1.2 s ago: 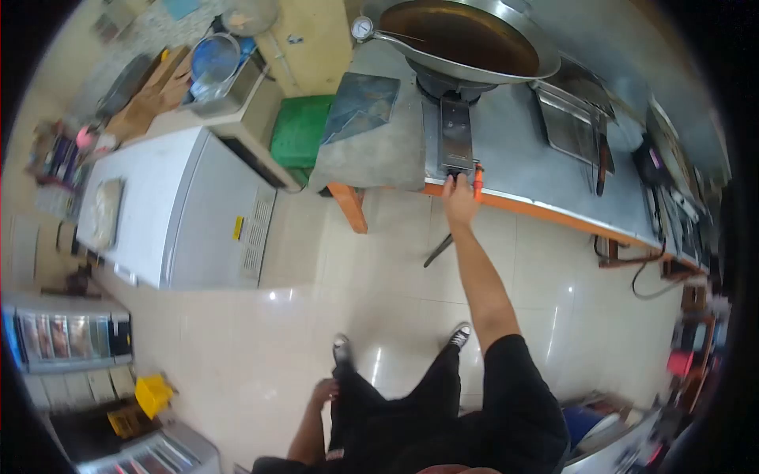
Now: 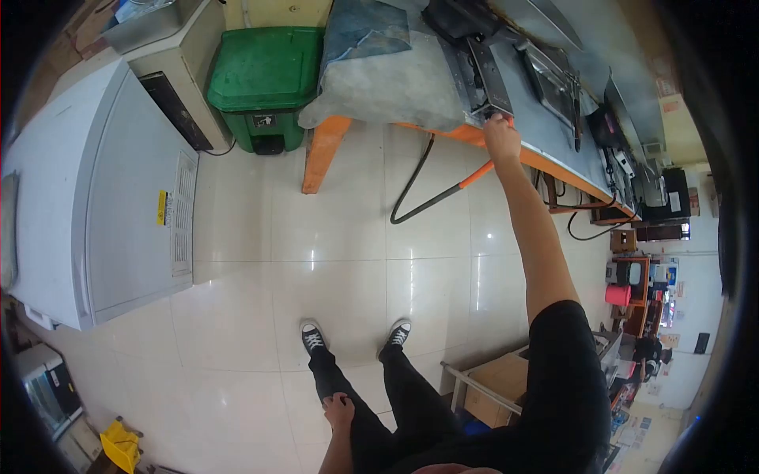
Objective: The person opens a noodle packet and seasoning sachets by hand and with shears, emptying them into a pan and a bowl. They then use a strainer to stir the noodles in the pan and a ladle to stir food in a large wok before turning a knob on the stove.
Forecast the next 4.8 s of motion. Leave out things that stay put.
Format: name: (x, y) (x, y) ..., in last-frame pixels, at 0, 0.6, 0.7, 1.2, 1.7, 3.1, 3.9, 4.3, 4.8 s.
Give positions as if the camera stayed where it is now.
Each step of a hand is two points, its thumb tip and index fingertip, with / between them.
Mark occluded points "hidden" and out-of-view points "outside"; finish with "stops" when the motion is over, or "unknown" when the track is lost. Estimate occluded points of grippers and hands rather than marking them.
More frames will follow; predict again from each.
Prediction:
left hand: (347, 399)/(344, 396) (345, 402)/(343, 400) (345, 403)/(343, 401) (345, 403)/(343, 401) (342, 400)/(341, 399) (338, 405)/(337, 403) (335, 406)/(335, 405) (291, 394)/(294, 395) (334, 149)/(333, 143)
right hand: (492, 123)/(498, 126) (491, 119)/(494, 123) (491, 122)/(497, 126) (494, 123)/(497, 124) (494, 118)/(498, 122) (490, 120)/(498, 123) (495, 122)/(492, 128) (448, 400)/(442, 394) (469, 427)/(467, 420)

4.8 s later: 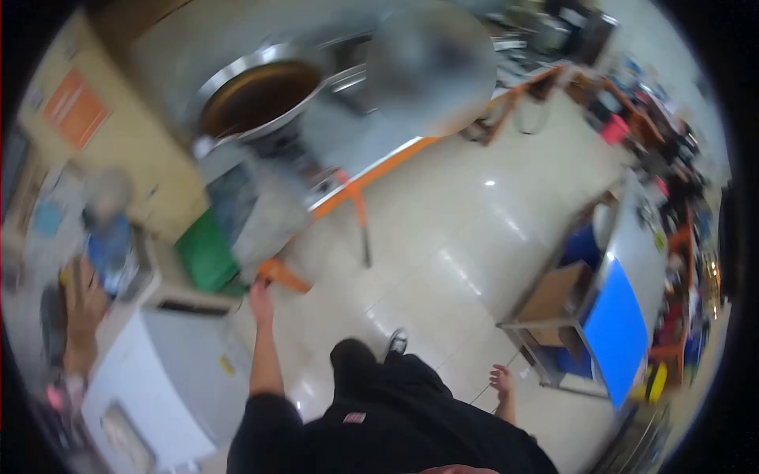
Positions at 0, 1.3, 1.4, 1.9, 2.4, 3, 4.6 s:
blue denim rag: (232, 198) (225, 185) (261, 193) (270, 196) (191, 196) (247, 204) (247, 204)
left hand: (265, 290)/(263, 286) (259, 173)/(257, 172) (289, 179)/(287, 177) (296, 195)/(299, 195) (163, 173)/(167, 169) (252, 229)/(255, 224) unknown
right hand: (498, 372)/(495, 368) (385, 424)/(383, 420) (382, 415)/(381, 412) (380, 401)/(379, 396) (397, 381)/(396, 377) (391, 355)/(388, 351) unknown

